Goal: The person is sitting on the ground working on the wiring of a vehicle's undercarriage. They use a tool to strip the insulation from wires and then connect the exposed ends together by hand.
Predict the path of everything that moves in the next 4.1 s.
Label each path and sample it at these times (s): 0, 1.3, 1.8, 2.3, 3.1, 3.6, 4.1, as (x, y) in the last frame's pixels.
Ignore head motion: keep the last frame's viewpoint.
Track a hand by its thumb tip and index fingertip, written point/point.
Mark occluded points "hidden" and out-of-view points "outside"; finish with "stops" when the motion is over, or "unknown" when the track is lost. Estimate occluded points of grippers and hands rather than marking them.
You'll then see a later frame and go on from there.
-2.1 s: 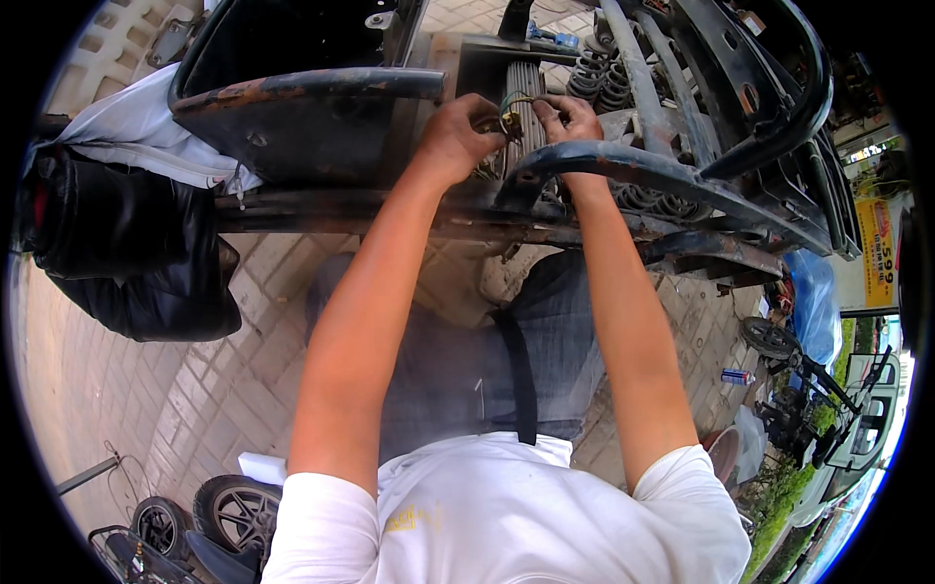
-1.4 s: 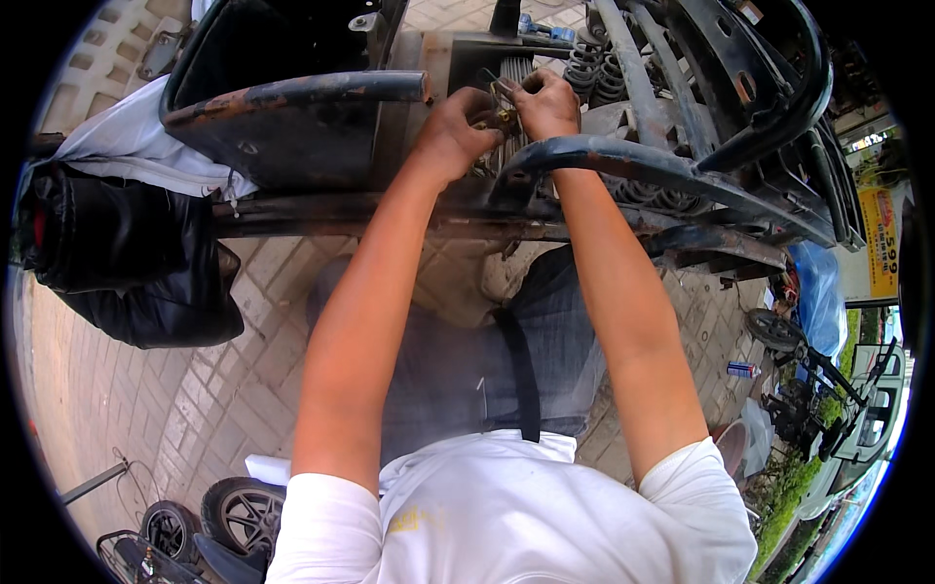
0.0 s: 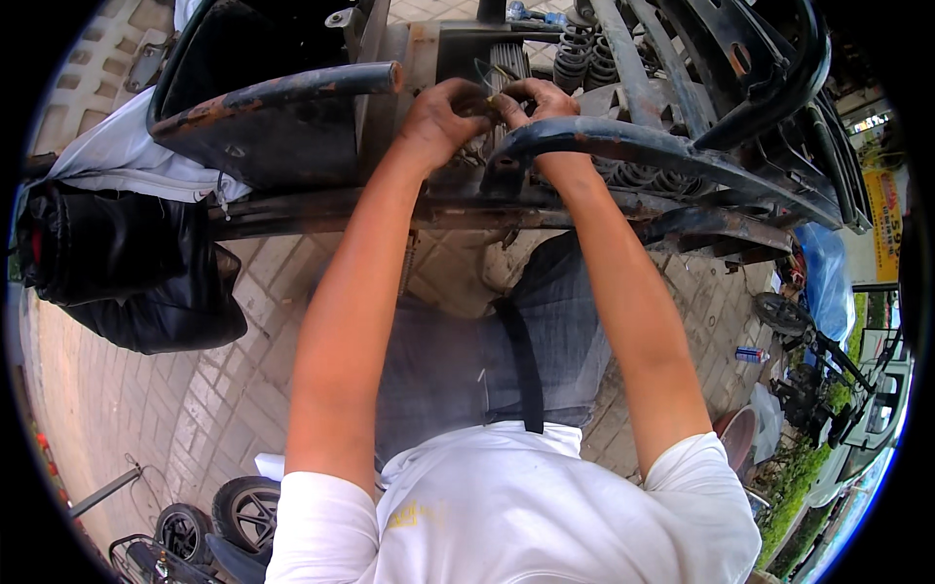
right hand: (499, 96)/(509, 88) (483, 95)/(492, 93) (500, 81)/(501, 85) (485, 98)/(489, 95) (490, 90)/(491, 89) (495, 80)/(497, 83) (486, 89)/(488, 89)

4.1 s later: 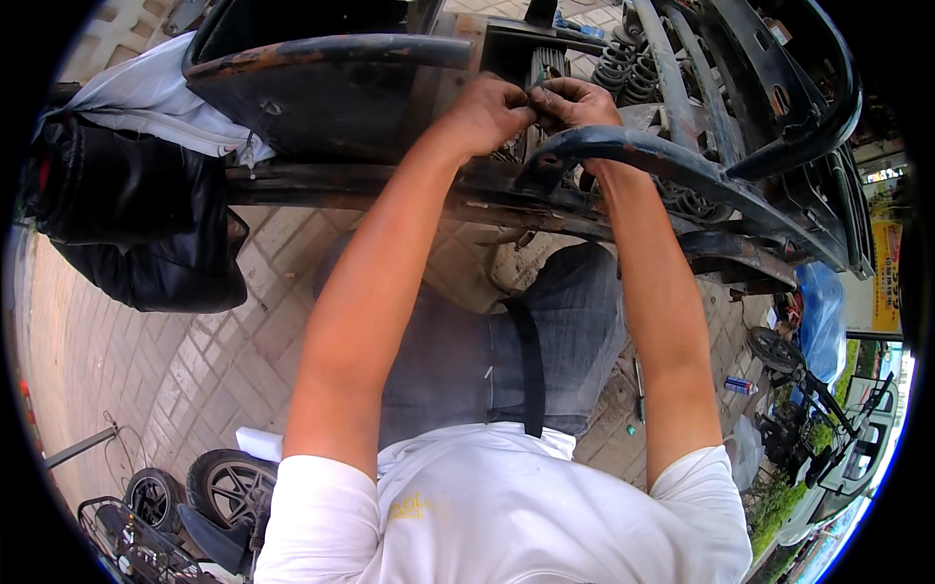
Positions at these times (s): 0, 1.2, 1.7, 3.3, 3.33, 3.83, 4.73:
bundle of colored wires with connectors: (535, 89) (516, 93) (513, 96) (505, 88) (508, 88) (508, 106) (522, 107)
left hand: (534, 119)/(526, 106) (517, 127)/(519, 102) (516, 101)/(518, 102) (502, 79)/(514, 88) (505, 79)/(515, 88) (506, 79)/(504, 88) (521, 72)/(515, 82)
right hand: (531, 90)/(532, 89) (509, 103)/(511, 94) (521, 104)/(517, 91) (510, 118)/(517, 87) (510, 117)/(517, 87) (544, 131)/(547, 124) (530, 161)/(518, 149)

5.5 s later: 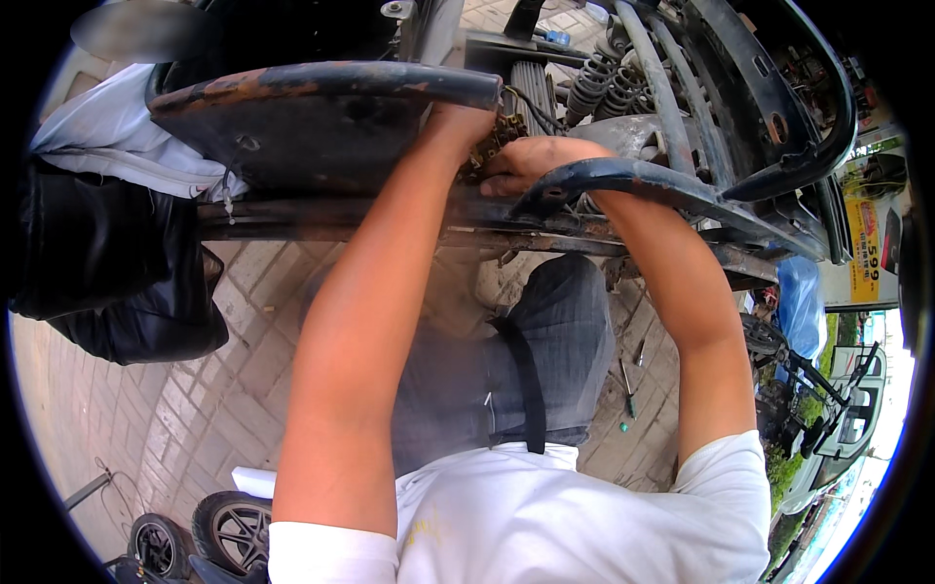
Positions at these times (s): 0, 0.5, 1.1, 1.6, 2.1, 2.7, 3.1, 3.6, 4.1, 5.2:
left hand: (504, 94)/(491, 101) (501, 97)/(490, 102) (502, 93)/(487, 98) (503, 97)/(494, 105) (499, 99)/(493, 110) (492, 94)/(485, 103) (494, 97)/(487, 108) (495, 96)/(489, 108) (494, 97)/(486, 109) (501, 124)/(496, 112)
right hand: (488, 192)/(492, 185) (487, 198)/(488, 183) (519, 181)/(523, 166) (521, 161)/(526, 155) (515, 161)/(517, 144) (503, 168)/(509, 139) (511, 164)/(515, 144) (516, 164)/(511, 138) (524, 168)/(512, 142) (505, 159)/(513, 143)

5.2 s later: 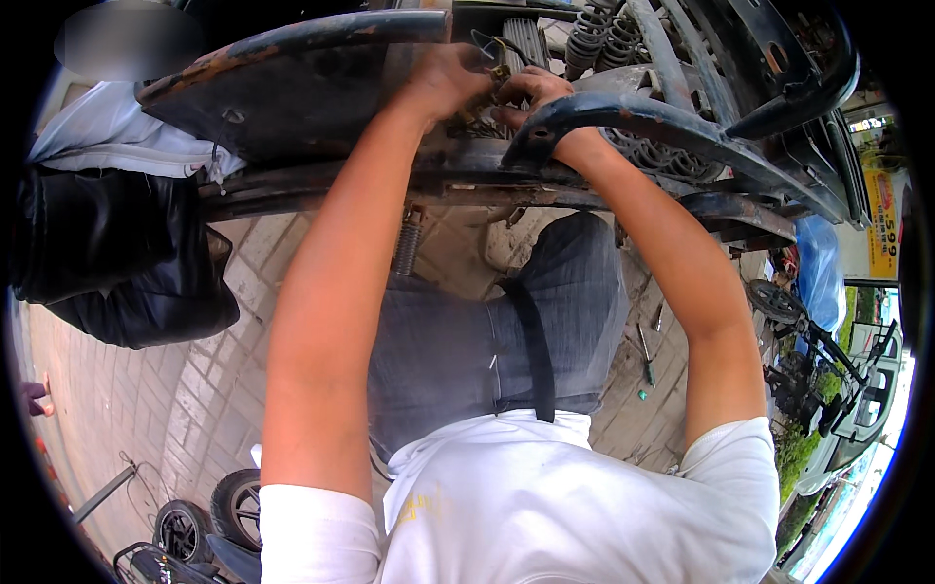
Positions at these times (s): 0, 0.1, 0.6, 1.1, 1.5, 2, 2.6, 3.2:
bundle of colored wires with connectors: (497, 70) (497, 68) (493, 64) (494, 67) (518, 79) (510, 85) (530, 86) (543, 87)
left hand: (491, 78)/(487, 67) (491, 78)/(488, 67) (496, 82)/(495, 67) (497, 83)/(492, 68) (508, 87)/(499, 74) (508, 121)/(504, 87) (518, 122)/(518, 96) (515, 110)/(523, 92)
right hand: (498, 113)/(506, 97) (498, 113)/(502, 94) (498, 110)/(501, 90) (506, 107)/(502, 80) (516, 117)/(524, 91) (475, 29)/(477, 21) (463, 45)/(457, 36) (576, 34)/(580, 27)

